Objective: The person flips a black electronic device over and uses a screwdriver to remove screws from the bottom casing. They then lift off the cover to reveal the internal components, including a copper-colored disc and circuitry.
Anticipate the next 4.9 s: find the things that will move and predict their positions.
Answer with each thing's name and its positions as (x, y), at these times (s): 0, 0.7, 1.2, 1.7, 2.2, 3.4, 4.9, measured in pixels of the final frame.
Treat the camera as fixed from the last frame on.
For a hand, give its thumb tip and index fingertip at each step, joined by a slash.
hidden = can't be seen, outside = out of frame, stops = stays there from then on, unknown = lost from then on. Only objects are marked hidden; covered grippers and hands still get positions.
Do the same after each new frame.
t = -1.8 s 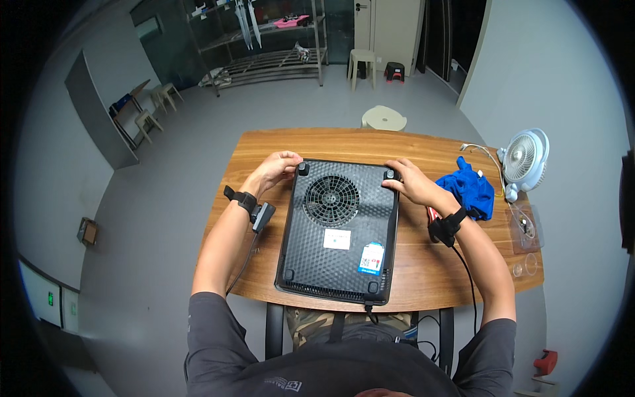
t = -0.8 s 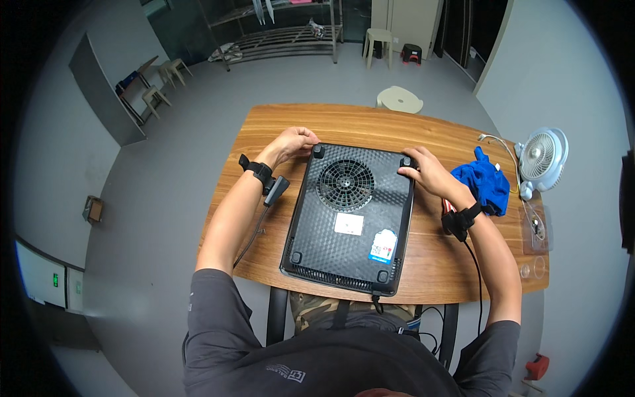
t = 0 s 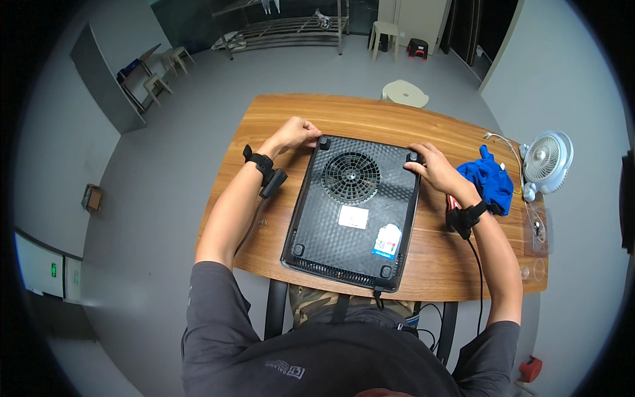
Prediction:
black cooker base casing with copper coil: (355, 210) (356, 209) (356, 209) (355, 208) (357, 209) (338, 199) (240, 180)
left hand: (321, 132)/(320, 137) (281, 146)/(283, 151) (267, 204)/(267, 199) (268, 209)/(268, 202) (283, 206)/(277, 188) (384, 220)/(351, 126) (188, 178)/(192, 114)
right hand: (406, 166)/(411, 147) (407, 164)/(411, 146) (407, 161)/(413, 145) (408, 158)/(414, 142) (409, 158)/(416, 143) (381, 86)/(375, 72) (281, 205)/(286, 206)

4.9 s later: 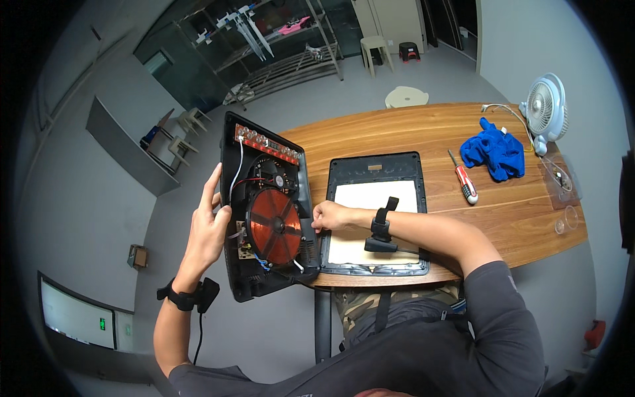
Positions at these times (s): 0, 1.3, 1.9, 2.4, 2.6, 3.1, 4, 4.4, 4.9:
black cooker base casing with copper coil: (268, 208) (382, 195) (379, 185) (395, 184) (390, 186) (380, 192) (374, 200) stops
flat black cooker top panel: (375, 212) hidden hidden hidden hidden hidden (381, 244) (378, 245) (382, 239)
left hand: (224, 209)/(217, 163) (318, 218)/(317, 191) (317, 214)/(314, 195) (317, 217)/(314, 206) (318, 217)/(312, 210) (328, 203)/(319, 197) (332, 198)/(319, 192) (327, 196)/(319, 191) (332, 194)/(324, 188)
right hand: (311, 225)/(316, 225) (419, 213)/(431, 219) (419, 212)/(429, 224) (421, 210)/(432, 226) (419, 211)/(430, 224) (412, 181)/(425, 194) (418, 176)/(422, 189) (414, 174)/(417, 189) (420, 172)/(428, 189)

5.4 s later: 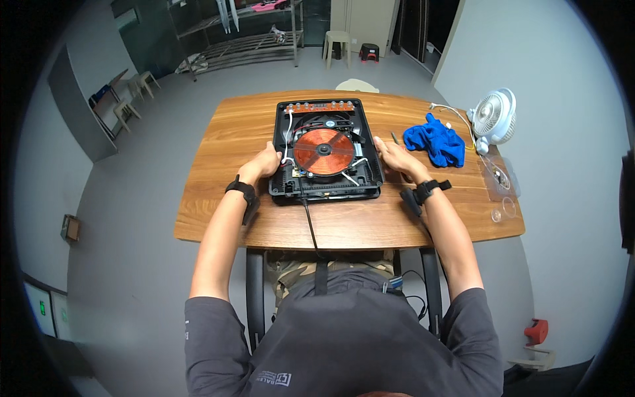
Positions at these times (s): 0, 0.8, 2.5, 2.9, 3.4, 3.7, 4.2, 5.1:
red and white screwdriver: (397, 142) (412, 145) (319, 151) (306, 159) stops
right hand: (374, 138)/(375, 161) (412, 150)/(418, 146) (321, 145)/(338, 138) (311, 155)/(321, 137) (314, 157)/(312, 140) (308, 159)/(316, 142) (314, 159)/(316, 147) (296, 141)/(305, 125)

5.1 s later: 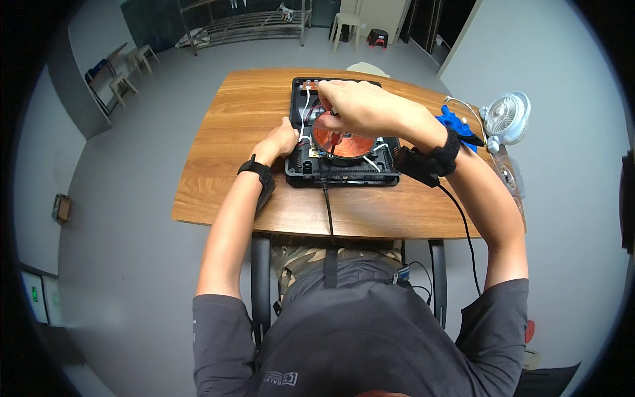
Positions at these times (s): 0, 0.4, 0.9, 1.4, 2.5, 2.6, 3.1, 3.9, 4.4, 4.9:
right hand: (322, 121)/(332, 105) (322, 118)/(338, 96) (329, 128)/(324, 108) (327, 136)/(319, 117) (333, 125)/(328, 98) (339, 134)/(324, 105) (331, 128)/(326, 105) (327, 124)/(327, 109) (332, 117)/(334, 103) (334, 130)/(329, 111)

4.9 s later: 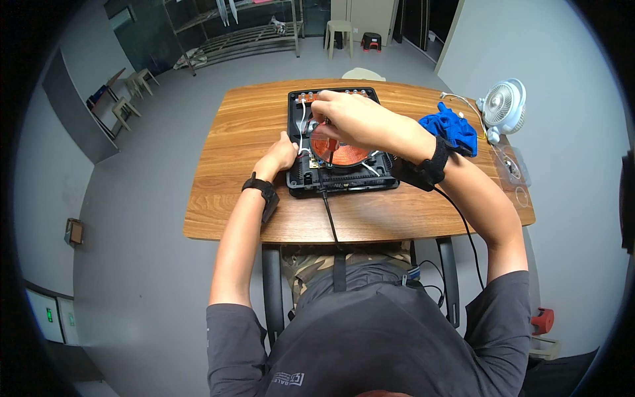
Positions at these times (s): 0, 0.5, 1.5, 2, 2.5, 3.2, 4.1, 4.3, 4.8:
red and white screwdriver: (332, 141) (335, 141) (334, 138) (337, 130) (331, 113) (332, 116) (347, 110) (365, 100) (390, 98)
small metal screw: hidden hidden (332, 166) (329, 160) (314, 142) (258, 170) (252, 182) hidden hidden
left hand: (295, 144)/(283, 135) (297, 144)/(283, 133) (296, 143)/(284, 136) (293, 136)/(282, 130) (314, 149)/(314, 138) (259, 167)/(255, 166) (251, 183)/(249, 182) (255, 169)/(252, 167) (348, 154)/(351, 127)
right hand: (328, 140)/(320, 122) (323, 133)/(330, 115) (334, 133)/(331, 121) (340, 120)/(336, 109) (335, 104)/(336, 92) (335, 106)/(336, 94) (350, 102)/(352, 92) (368, 91)/(372, 82) (389, 85)/(396, 76)

